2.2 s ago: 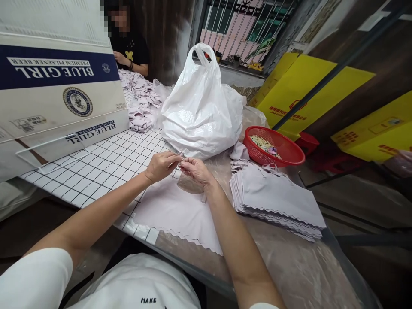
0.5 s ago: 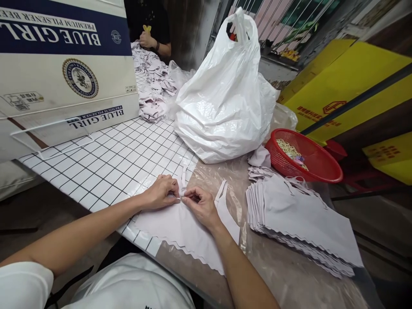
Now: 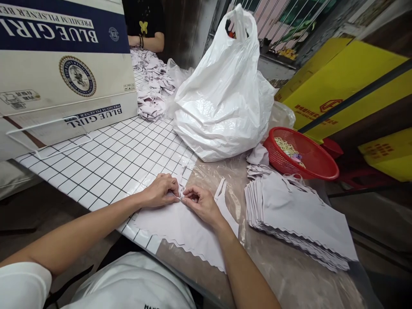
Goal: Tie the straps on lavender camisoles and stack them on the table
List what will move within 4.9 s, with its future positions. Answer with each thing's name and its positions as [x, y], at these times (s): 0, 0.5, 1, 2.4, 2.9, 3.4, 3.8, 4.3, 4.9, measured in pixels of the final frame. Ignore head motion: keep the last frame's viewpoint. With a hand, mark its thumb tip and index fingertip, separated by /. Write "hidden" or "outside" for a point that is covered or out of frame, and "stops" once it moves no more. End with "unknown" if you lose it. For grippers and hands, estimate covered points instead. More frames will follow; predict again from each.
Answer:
lavender camisole: [183, 227] [183, 224] [183, 219] [279, 159] [319, 169] [323, 208] [320, 217] [309, 219] [297, 208]
left hand: [179, 199]/[177, 198] [180, 197]/[173, 197] [154, 195]/[147, 191] unknown
right hand: [182, 198]/[183, 195] [180, 194]/[183, 196] [257, 234]/[252, 241] [357, 186]/[350, 186] [383, 177]/[378, 175] [372, 226]/[385, 238] [363, 242]/[381, 260] [354, 256]/[363, 267] [313, 208]/[318, 193]

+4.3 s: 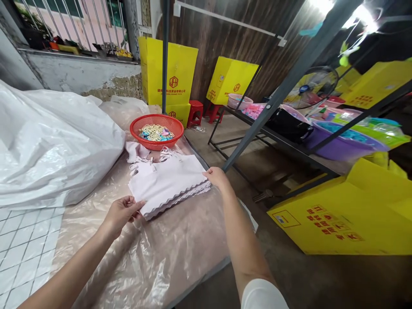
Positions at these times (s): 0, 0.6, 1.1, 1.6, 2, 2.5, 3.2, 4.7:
lavender camisole: hidden hidden hidden [21, 265] outside outside outside outside
left hand: [149, 202]/[134, 208] [170, 179]/[167, 165] outside outside/[47, 305] [66, 279]/[69, 250] outside outside outside
right hand: [204, 174]/[208, 177] [175, 165]/[174, 153] unknown

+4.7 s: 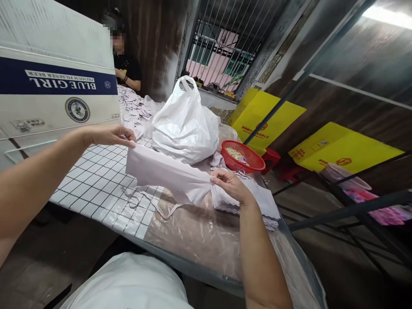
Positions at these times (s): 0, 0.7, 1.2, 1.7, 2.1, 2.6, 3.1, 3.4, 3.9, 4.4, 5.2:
lavender camisole: [167, 174] [179, 191] [176, 191] [164, 170] [144, 153] [157, 164] [153, 168] [157, 157] [178, 151] [171, 196] [160, 200]
left hand: [137, 147]/[132, 145] [188, 182]/[182, 174] [197, 174]/[184, 175] [171, 118]/[160, 120] [154, 128]/[145, 128] [178, 136]/[170, 137] [189, 134]/[174, 134] [150, 106]/[144, 110] [147, 101]/[146, 104] [147, 162]/[137, 163] [139, 178]/[129, 180]
right hand: [210, 177]/[213, 183] [187, 168]/[187, 173] [188, 174]/[185, 169] [190, 188]/[191, 188] [203, 183]/[205, 184] [165, 170]/[164, 161] [169, 193]/[166, 187] [197, 183]/[199, 181] [230, 156]/[236, 159] [209, 181]/[208, 179] [190, 191]/[195, 196]

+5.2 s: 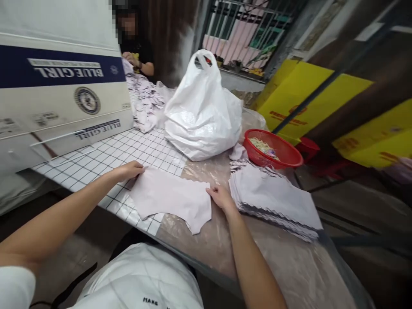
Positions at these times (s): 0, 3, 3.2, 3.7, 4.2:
lavender camisole: [172, 197] [179, 212] [175, 207] [169, 206] [167, 204]
left hand: [150, 173]/[140, 174] [174, 167]/[167, 165] [177, 175]/[169, 168] [173, 178]/[165, 172] [170, 175]/[164, 172]
right hand: [205, 189]/[211, 195] [183, 235]/[166, 230] [176, 159]/[176, 165] [166, 155]/[168, 156] [175, 195]/[168, 187]

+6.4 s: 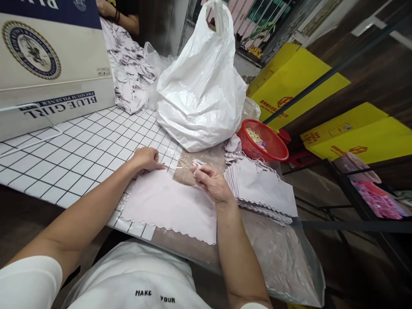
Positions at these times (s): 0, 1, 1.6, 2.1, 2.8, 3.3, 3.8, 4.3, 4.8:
left hand: [164, 168]/[155, 162] [163, 189]/[160, 187] [163, 189]/[159, 187] [161, 189]/[159, 188] [162, 189]/[159, 187] [161, 189]/[159, 187] [162, 187]/[157, 187] [165, 187]/[158, 188] [167, 186]/[158, 187]
right hand: [193, 171]/[186, 171] [166, 186]/[170, 186] [165, 187]/[169, 186] [165, 188]/[168, 188] [168, 186]/[168, 186] [167, 187]/[167, 188] [162, 183]/[166, 183] [169, 170]/[171, 165] [163, 151]/[165, 145]

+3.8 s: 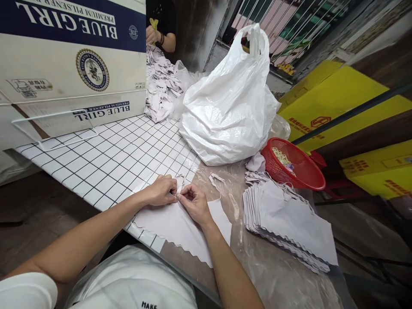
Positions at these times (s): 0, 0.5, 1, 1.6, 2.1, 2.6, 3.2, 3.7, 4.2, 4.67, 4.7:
lavender camisole: [180, 224] [182, 222] [182, 222] [189, 220] [187, 214] [182, 212] [178, 211] stops
left hand: [176, 198]/[172, 197] [180, 198]/[172, 198] [181, 198]/[173, 197] [176, 214]/[188, 197] [193, 214]/[200, 202] [220, 224]/[228, 211] [219, 223]/[228, 213] [220, 224]/[225, 215] [219, 224]/[226, 210] [217, 222]/[226, 210] [217, 222]/[226, 210]
right hand: [177, 194]/[182, 195] [186, 182]/[189, 177] [181, 161]/[184, 156] [196, 163]/[197, 158] [238, 187]/[232, 189] [245, 179]/[244, 181] [226, 209]/[229, 217] [230, 215]/[229, 221] [246, 265]/[243, 267] [232, 272]/[230, 278] [232, 271]/[229, 278]

